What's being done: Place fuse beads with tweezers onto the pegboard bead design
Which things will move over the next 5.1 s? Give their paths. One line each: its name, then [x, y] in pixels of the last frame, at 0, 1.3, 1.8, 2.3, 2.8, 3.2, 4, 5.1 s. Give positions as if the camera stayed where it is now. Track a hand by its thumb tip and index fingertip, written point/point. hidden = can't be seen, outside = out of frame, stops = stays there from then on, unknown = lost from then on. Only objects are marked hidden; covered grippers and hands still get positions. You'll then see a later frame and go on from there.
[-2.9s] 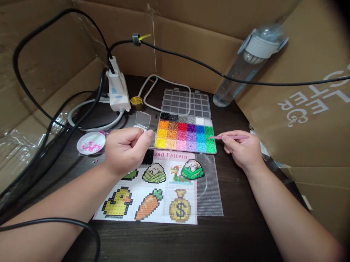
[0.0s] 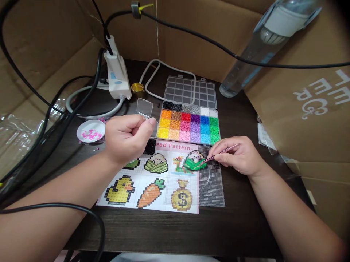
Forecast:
pink tweezers: [219, 154] [220, 154] [237, 127] [235, 126] [236, 126] [235, 127] [226, 141] [220, 155]
right hand: [212, 156]/[212, 158] [215, 156]/[214, 156] [230, 124]/[229, 126] [227, 124]/[226, 125] [227, 125]/[225, 127] [227, 125]/[225, 127] [225, 140]/[223, 141] [214, 158]/[213, 159]

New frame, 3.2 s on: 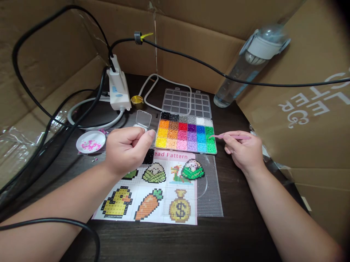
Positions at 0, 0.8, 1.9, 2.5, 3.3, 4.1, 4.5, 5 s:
pink tweezers: [230, 136] [222, 150] [217, 163] [234, 134] [217, 162] [218, 160] [234, 134] [231, 135]
right hand: [222, 134]/[221, 136] [220, 149]/[219, 149] [211, 167]/[210, 167] [227, 133]/[227, 135] [211, 165]/[208, 166] [214, 162]/[211, 162] [226, 133]/[226, 135] [223, 133]/[222, 135]

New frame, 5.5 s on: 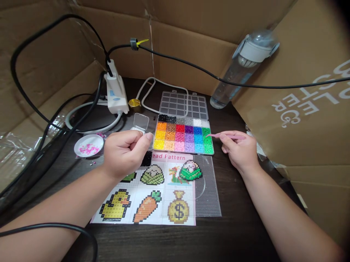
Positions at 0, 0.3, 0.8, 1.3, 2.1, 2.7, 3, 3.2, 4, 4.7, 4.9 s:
pink tweezers: [226, 135] [227, 135] [227, 135] [227, 135] [217, 161] [217, 160] [218, 156] [226, 141] [228, 136] stops
right hand: [218, 133]/[217, 136] [219, 133]/[218, 135] [219, 133]/[218, 135] [219, 133]/[218, 135] [210, 165]/[207, 167] [210, 164]/[207, 165] [212, 158]/[211, 158] [219, 142]/[218, 141] [220, 134]/[220, 136] stops

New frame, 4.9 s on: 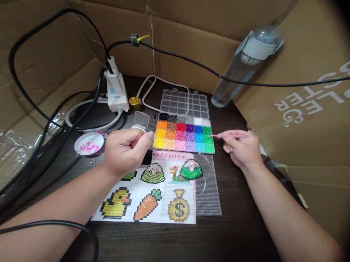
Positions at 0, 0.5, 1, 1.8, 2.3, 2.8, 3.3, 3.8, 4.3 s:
pink tweezers: [229, 135] [230, 135] [230, 134] [229, 135] [228, 136] [228, 136] [229, 140] [218, 159] [217, 159]
right hand: [221, 133]/[221, 136] [221, 133]/[222, 135] [222, 133]/[223, 136] [221, 133]/[220, 135] [221, 133]/[220, 135] [220, 134]/[219, 136] [223, 141]/[222, 142] [210, 164]/[208, 164] [210, 163]/[207, 164]

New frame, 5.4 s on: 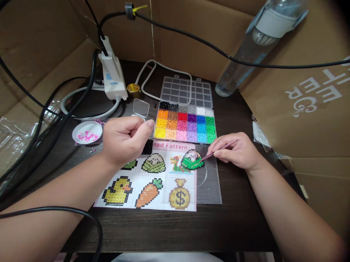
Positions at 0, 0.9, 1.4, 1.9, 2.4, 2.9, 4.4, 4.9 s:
pink tweezers: [219, 150] [236, 122] [231, 126] [231, 126] [235, 125] [223, 146] [234, 127] [233, 127]
right hand: [212, 154]/[210, 155] [227, 121]/[227, 119] [224, 125]/[220, 125] [223, 125]/[219, 125] [227, 124]/[223, 125] [218, 149]/[215, 150] [224, 125]/[221, 126] [223, 125]/[220, 126]

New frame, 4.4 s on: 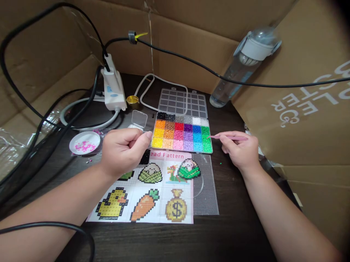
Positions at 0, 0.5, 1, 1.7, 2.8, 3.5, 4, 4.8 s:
pink tweezers: [228, 137] [228, 137] [228, 136] [229, 132] [249, 167] [246, 170] [246, 170] [226, 185]
green fuse bead: [220, 163] [220, 163] [220, 163] [220, 163] [220, 163] [220, 163] [221, 164] [200, 185]
right hand: [219, 135]/[216, 136] [218, 135]/[215, 136] [219, 135]/[216, 136] [222, 130]/[219, 129] [241, 163]/[239, 162] [237, 166]/[235, 164] [238, 166]/[235, 165] [217, 184]/[212, 184]

